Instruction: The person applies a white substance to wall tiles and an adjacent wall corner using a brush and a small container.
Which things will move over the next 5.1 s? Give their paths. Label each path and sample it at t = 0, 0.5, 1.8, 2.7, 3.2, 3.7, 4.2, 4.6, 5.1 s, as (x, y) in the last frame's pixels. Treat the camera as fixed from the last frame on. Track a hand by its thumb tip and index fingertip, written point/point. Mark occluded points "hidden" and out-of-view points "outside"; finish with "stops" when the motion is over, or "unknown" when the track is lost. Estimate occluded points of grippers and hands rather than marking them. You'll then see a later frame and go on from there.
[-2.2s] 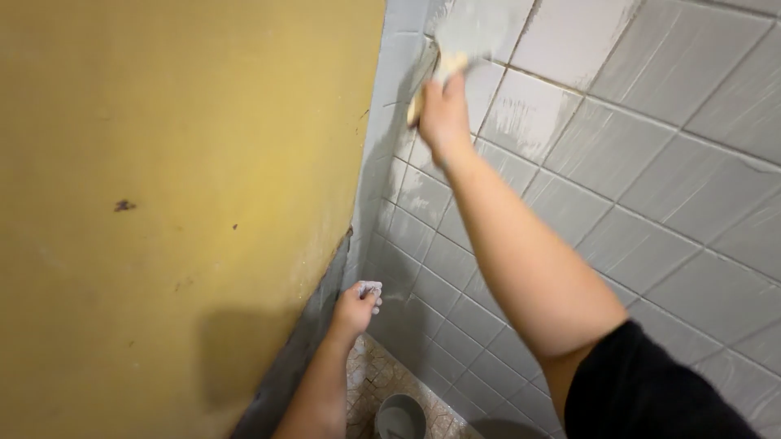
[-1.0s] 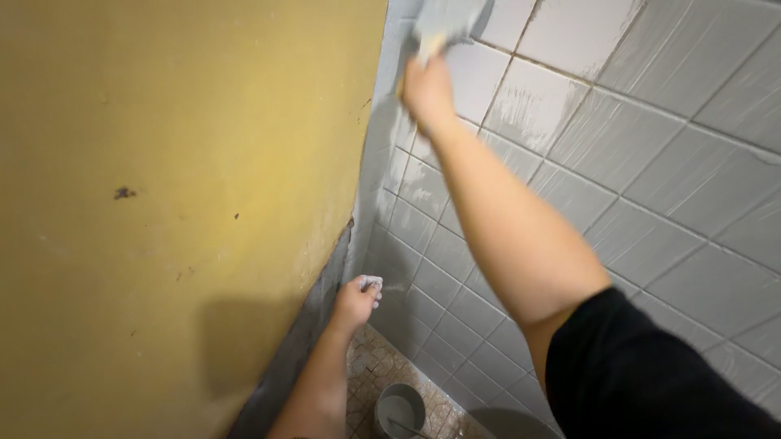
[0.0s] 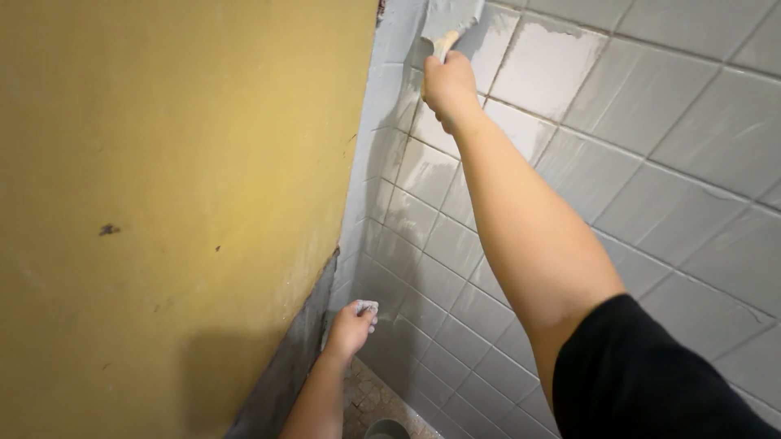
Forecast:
wide paintbrush with wooden handle: (447, 37) (509, 73) (433, 86) (464, 139) (485, 129) (454, 186) (446, 152) (446, 127) (455, 129)
right hand: (432, 59)/(432, 67) (493, 92)/(492, 101) (424, 99)/(417, 110) (443, 157)/(437, 157) (468, 139)/(456, 146) (437, 206)/(433, 211) (431, 170)/(428, 179) (424, 149)/(420, 148) (430, 150)/(434, 145)

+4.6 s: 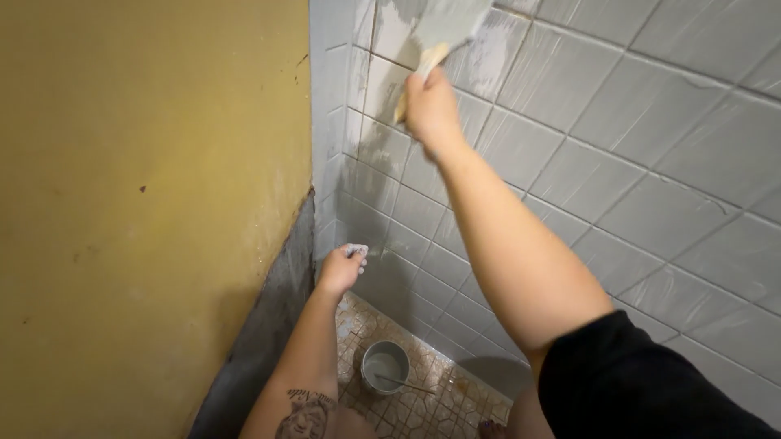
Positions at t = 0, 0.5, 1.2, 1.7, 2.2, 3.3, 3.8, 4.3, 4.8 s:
wide paintbrush with wooden handle: (437, 50) (446, 52) (435, 139) (426, 156) hidden (503, 18) outside (434, 11) (372, 122)
right hand: (412, 77)/(408, 77) (418, 78)/(423, 73) (416, 154)/(410, 161) (413, 170)/(406, 181) (488, 15)/(498, 29) (495, 38)/(484, 60) outside (426, 30)/(419, 64) (358, 134)/(355, 156)

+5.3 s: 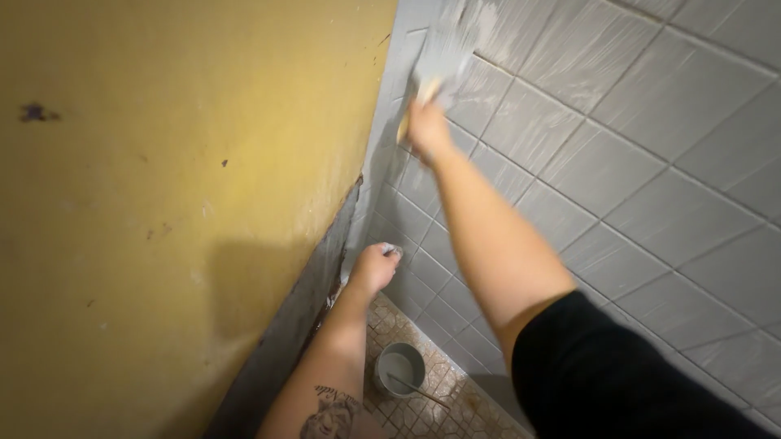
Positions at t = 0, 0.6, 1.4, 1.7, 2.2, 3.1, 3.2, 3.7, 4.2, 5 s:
wide paintbrush with wooden handle: (431, 83) (446, 86) (438, 77) (464, 94) (491, 94) (468, 175) (496, 109) (442, 171) (421, 157) (402, 213)
small crumpled white rag: (393, 250) (388, 261) (387, 264) (389, 266) (391, 268) (385, 254) (388, 255) (379, 251) stops
left hand: (398, 253)/(396, 255) (396, 261)/(386, 262) (393, 267)/(382, 267) (394, 268)/(382, 269) (396, 269)/(386, 269) (394, 256)/(395, 258) (395, 259)/(396, 261) (385, 252)/(389, 250) (381, 253)/(386, 250) (380, 244)/(383, 251)
right hand: (414, 102)/(410, 119) (425, 98)/(425, 110) (439, 83)/(437, 102) (463, 103)/(454, 120) (493, 107)/(480, 126) (456, 180)/(443, 203) (483, 125)/(467, 144) (426, 181)/(418, 198) (411, 157)/(402, 171) (392, 225)/(390, 235)

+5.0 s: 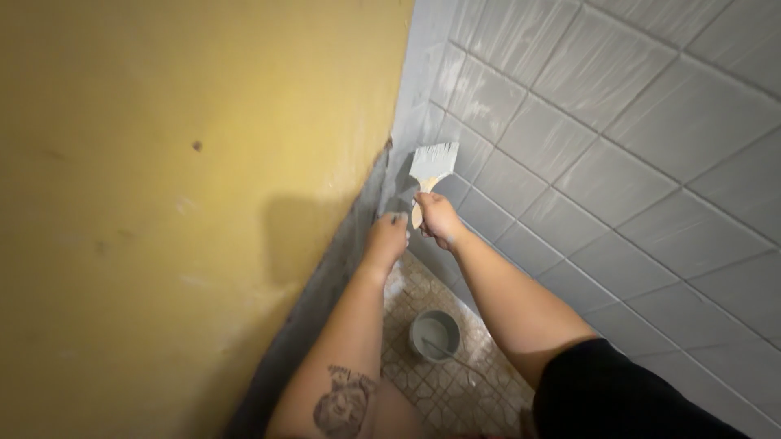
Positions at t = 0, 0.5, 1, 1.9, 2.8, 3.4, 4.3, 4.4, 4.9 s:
wide paintbrush with wooden handle: (428, 179) (455, 226) (435, 193) (434, 151) (421, 149) (467, 123) (536, 74) (556, 76) (496, 115)
small crumpled white rag: (399, 219) (406, 212) (414, 205) (431, 171) (421, 170) hidden hidden (535, 103) hidden
left hand: (405, 214)/(409, 220) (434, 246)/(439, 241) (424, 214)/(416, 206) (424, 183)/(423, 169) (417, 188)/(416, 169) (450, 163)/(448, 141) (504, 119)/(504, 100) (510, 122)/(513, 104) (452, 157)/(487, 119)
right hand: (417, 192)/(415, 203) (464, 244)/(451, 258) (503, 296)/(498, 294) (507, 289)/(504, 291) (501, 265)/(500, 270) (496, 257)/(493, 259) (498, 246)/(494, 249) (498, 242)/(494, 246) (495, 234)/(490, 237)

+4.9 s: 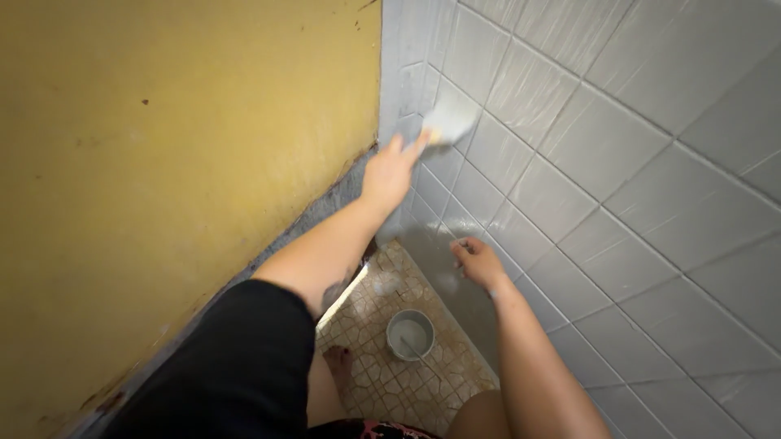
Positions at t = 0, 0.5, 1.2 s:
wide paintbrush with wooden handle: (438, 130) outside (491, 69)
left hand: (403, 164)/(428, 132) (437, 34)/outside (453, 116)/(478, 75)

